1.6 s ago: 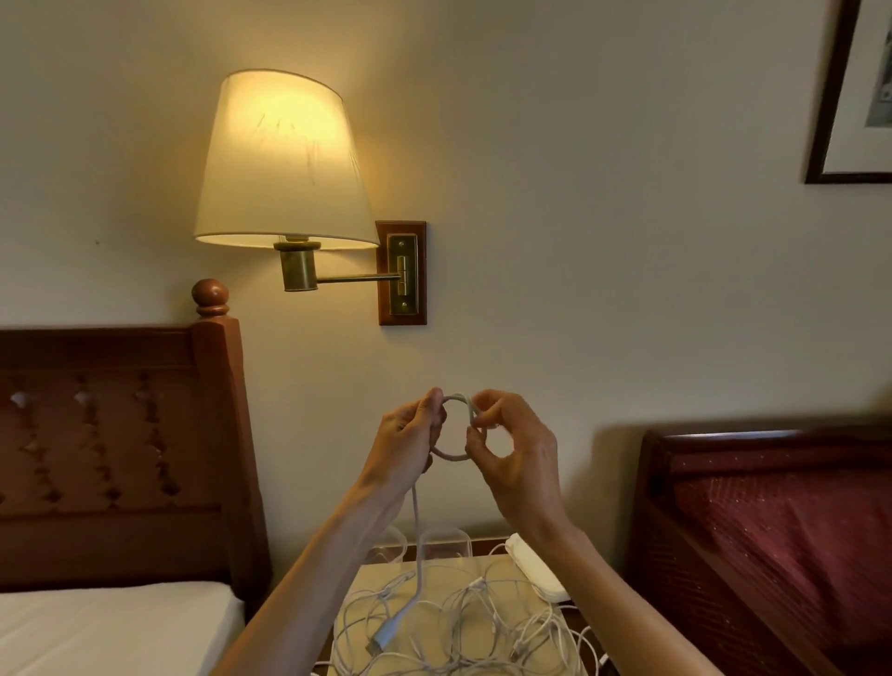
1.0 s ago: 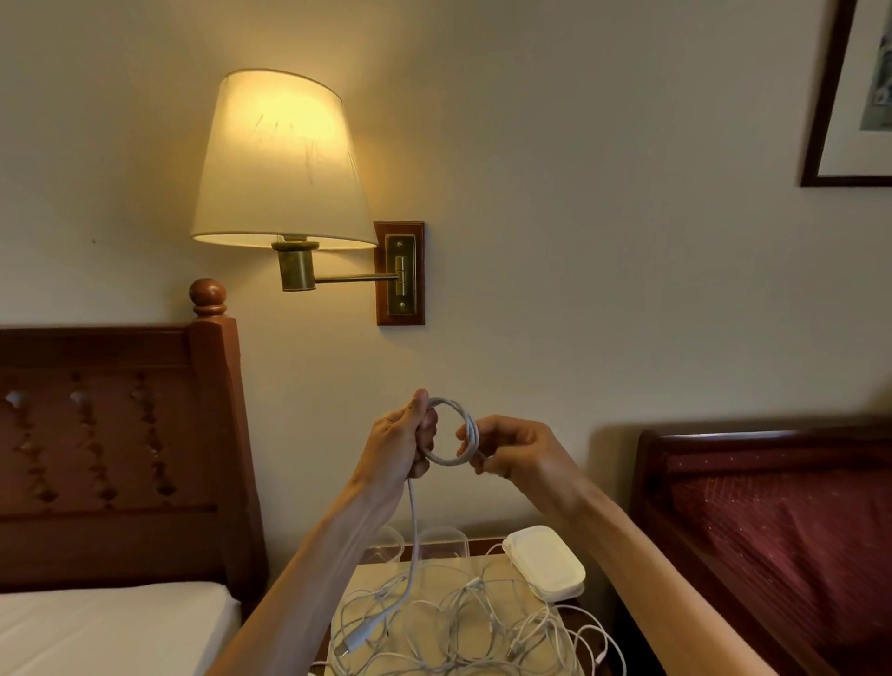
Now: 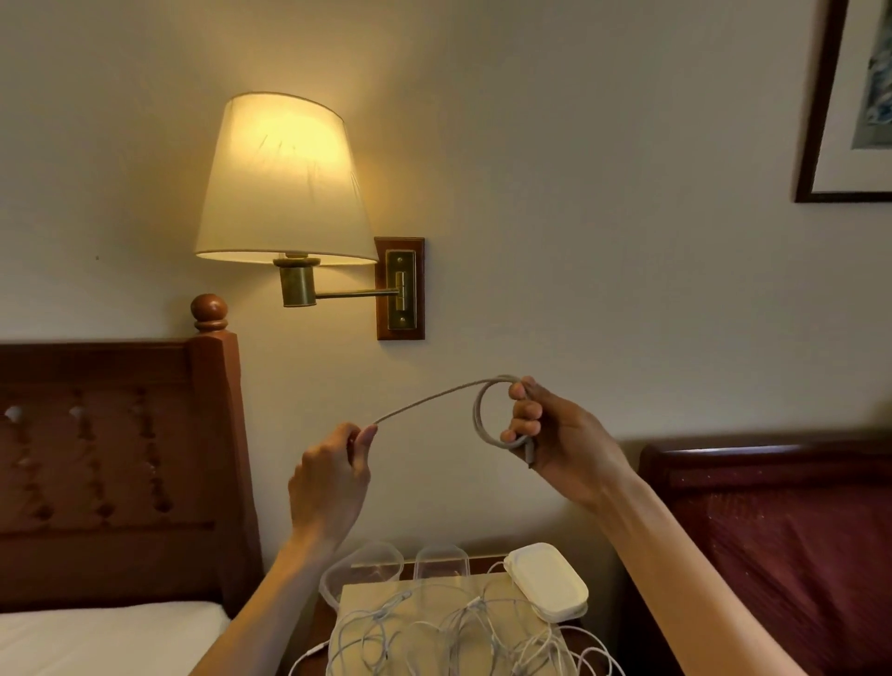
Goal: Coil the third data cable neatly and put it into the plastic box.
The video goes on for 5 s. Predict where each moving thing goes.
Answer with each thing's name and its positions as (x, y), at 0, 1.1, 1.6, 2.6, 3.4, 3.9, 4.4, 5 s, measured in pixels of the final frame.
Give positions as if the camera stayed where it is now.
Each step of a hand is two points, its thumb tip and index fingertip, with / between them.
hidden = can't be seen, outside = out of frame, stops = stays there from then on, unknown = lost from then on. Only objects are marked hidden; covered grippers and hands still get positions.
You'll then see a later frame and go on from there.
short white data cable: (498, 411) (465, 469) (458, 463) (479, 487) outside outside outside outside
left hand: (372, 425)/(367, 448) (419, 444)/(433, 434) (438, 436)/(459, 451) (429, 493)/(451, 507) outside outside outside outside
right hand: (523, 381)/(514, 395) (473, 422)/(469, 461) (476, 421)/(462, 454) (499, 452)/(483, 473) outside outside outside outside

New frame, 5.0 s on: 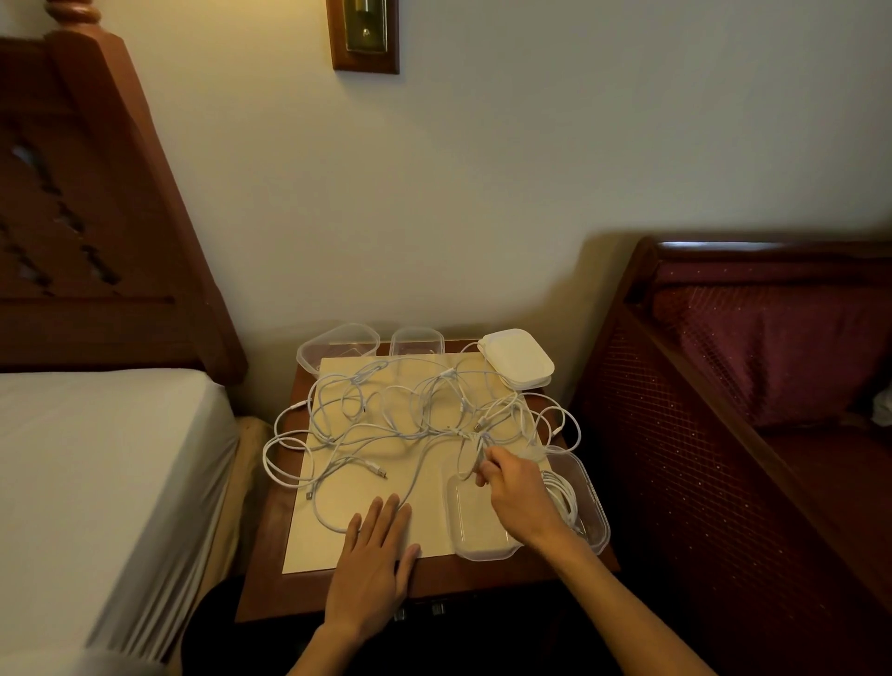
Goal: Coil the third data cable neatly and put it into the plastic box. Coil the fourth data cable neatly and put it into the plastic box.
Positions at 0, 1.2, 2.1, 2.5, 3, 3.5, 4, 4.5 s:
short white data cable: (482, 460) (468, 493) (470, 485) (467, 487) (470, 461) stops
left hand: (415, 543)/(407, 508) (413, 547)/(406, 508) (414, 545)/(406, 510) (418, 546)/(410, 504) (432, 403)/(442, 394) (429, 386)/(432, 379) (432, 396)/(434, 378) (381, 383)/(374, 349)
right hand: (488, 461)/(482, 480) (494, 506)/(490, 485) (476, 487)/(483, 473) (486, 498)/(477, 477) (506, 395)/(496, 378) (478, 383)/(468, 364) (464, 372)/(459, 380) (458, 369)/(454, 379)

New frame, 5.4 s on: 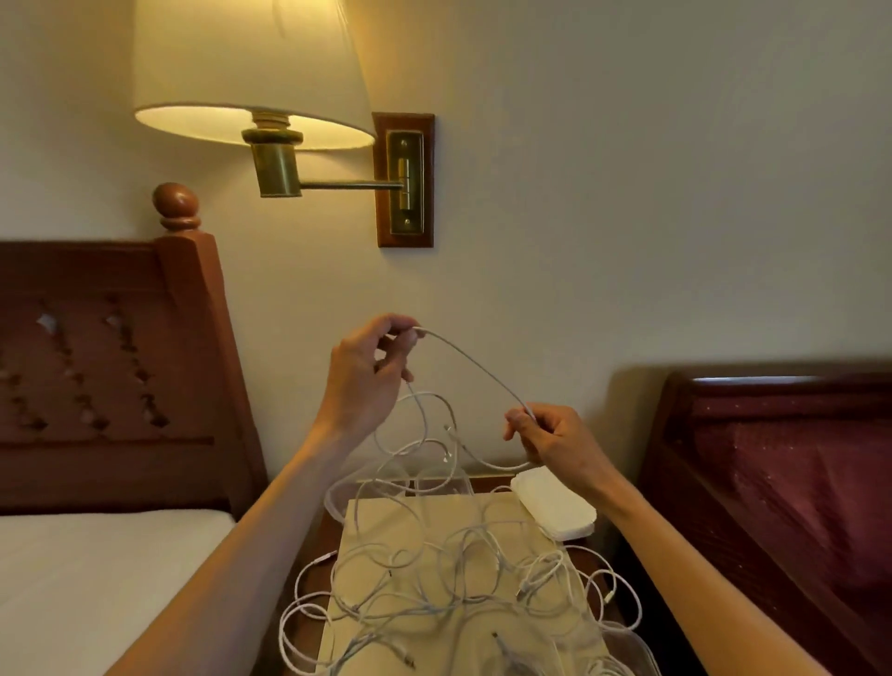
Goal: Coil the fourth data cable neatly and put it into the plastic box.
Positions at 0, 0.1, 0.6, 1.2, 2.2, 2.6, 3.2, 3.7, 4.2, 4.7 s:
long white USB cable: (439, 404) (436, 409) (422, 428) (474, 458) (454, 434) (461, 458) (438, 469) (427, 475) (402, 509) (409, 533)
left hand: (410, 336)/(420, 331) (417, 334)/(426, 332) (412, 319)/(421, 329) (370, 426)/(375, 443) (430, 351)/(448, 359) (416, 392)/(417, 429) (392, 343)/(410, 378) (343, 341)/(355, 374) (345, 368)/(359, 375) (362, 369)/(376, 381)
right hand: (510, 405)/(502, 436) (526, 405)/(513, 428) (445, 445)/(447, 431) (562, 372)/(541, 385) (517, 401)/(501, 425) (517, 402)/(518, 409) (452, 501)/(431, 474) (506, 474)/(493, 461) (446, 490)/(415, 455) (417, 505)/(391, 499)

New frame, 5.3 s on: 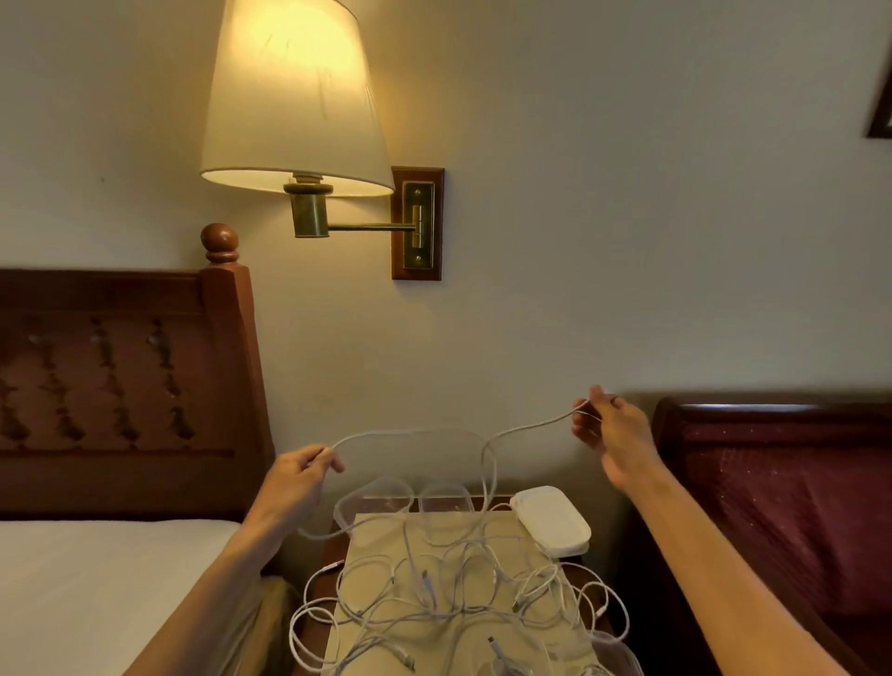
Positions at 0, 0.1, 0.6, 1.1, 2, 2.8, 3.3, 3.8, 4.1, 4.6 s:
long white USB cable: (467, 467) (474, 473) (481, 392) (478, 365) (415, 397) (413, 361) (403, 349) (412, 368) (423, 375) (480, 430)
left hand: (331, 447)/(344, 471) (340, 456)/(350, 477) (473, 417)/(484, 434) (459, 358)/(450, 380) (403, 323)/(419, 332) (381, 350)/(394, 367) (386, 367)/(400, 336) (337, 410)/(332, 342) (400, 374)/(409, 372) (452, 397)/(444, 343)
right hand: (592, 387)/(583, 397) (583, 377)/(576, 387) (524, 343)/(511, 362) (513, 381)/(500, 403) (445, 435)/(424, 453) (440, 362)/(436, 399) (427, 345)/(418, 376) (448, 372)/(439, 403) (446, 366)/(444, 405) (483, 360)/(484, 397)

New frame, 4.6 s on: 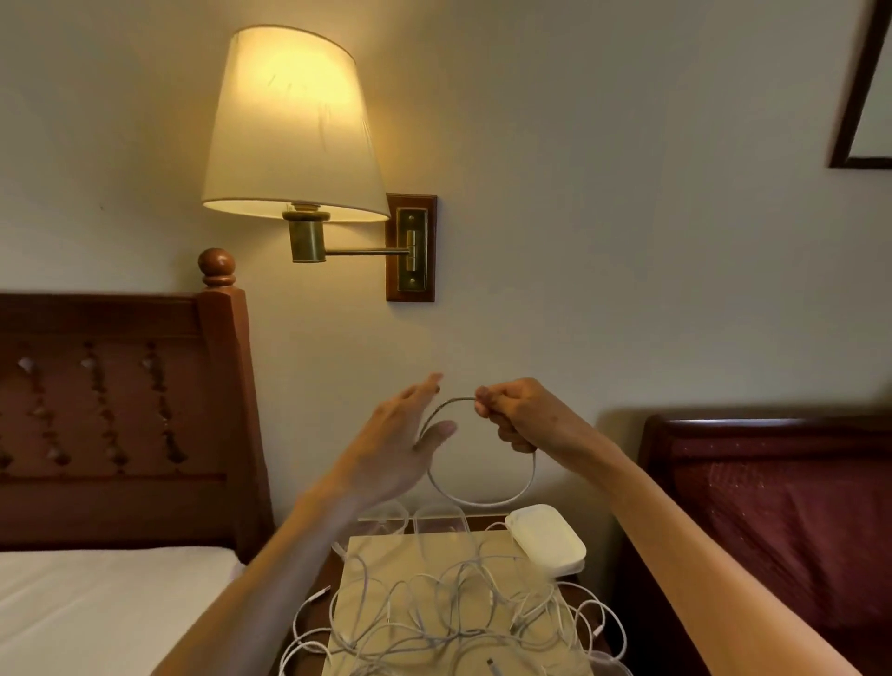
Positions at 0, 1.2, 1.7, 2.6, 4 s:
long white USB cable: (477, 450) (510, 390) (494, 422) (505, 398) (487, 416)
left hand: (449, 419)/(439, 366) (462, 496)/(457, 524) (472, 370)/(472, 376) (466, 402)/(467, 431) (468, 357)/(458, 404)
right hand: (478, 382)/(480, 418) (528, 339)/(503, 356) (496, 371)/(476, 407) (541, 350)/(536, 370) (505, 362)/(507, 387)

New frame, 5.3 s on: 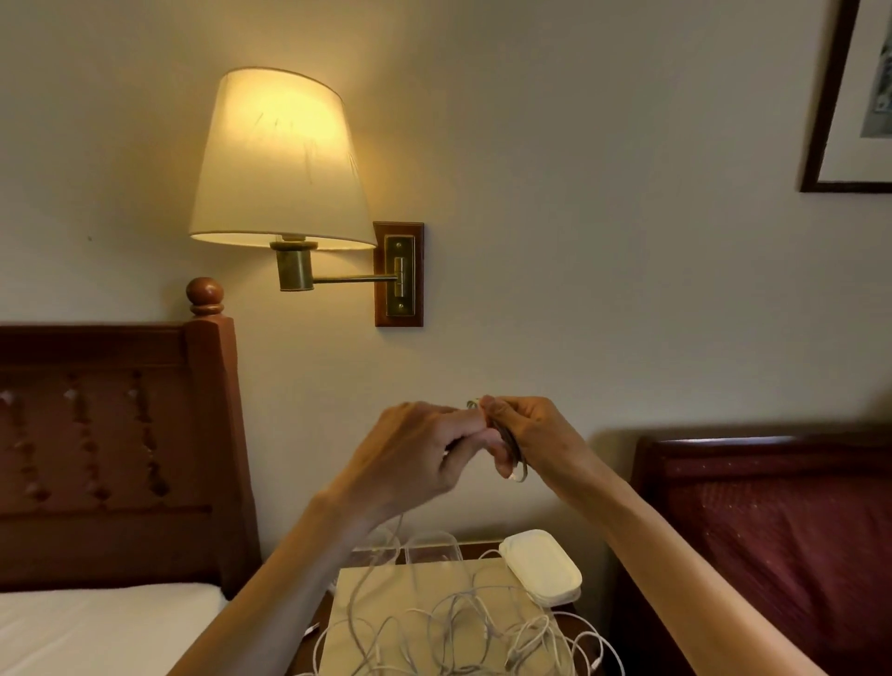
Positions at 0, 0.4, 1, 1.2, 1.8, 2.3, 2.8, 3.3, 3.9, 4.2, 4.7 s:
long white USB cable: (502, 446) (482, 455) (479, 439) (510, 398) (511, 415) (490, 426) (485, 433) (508, 392) (494, 433) (480, 439) (483, 433)
left hand: (497, 435)/(483, 451) (472, 413)/(481, 427) (455, 392)/(470, 424) (431, 431)/(433, 467) (516, 452)/(490, 469) (487, 370)/(475, 383) (481, 368)/(478, 417) (419, 409)/(412, 441) (491, 422)/(484, 437) (470, 389)/(449, 401) (430, 444)/(439, 439)
right hand: (488, 395)/(477, 440) (487, 400)/(471, 444) (503, 391)/(506, 413) (539, 356)/(544, 369) (508, 369)/(493, 406) (499, 372)/(487, 411) (503, 380)/(508, 409) (539, 345)/(543, 364) (490, 380)/(476, 428) (485, 381)/(481, 424) (506, 385)/(513, 408)

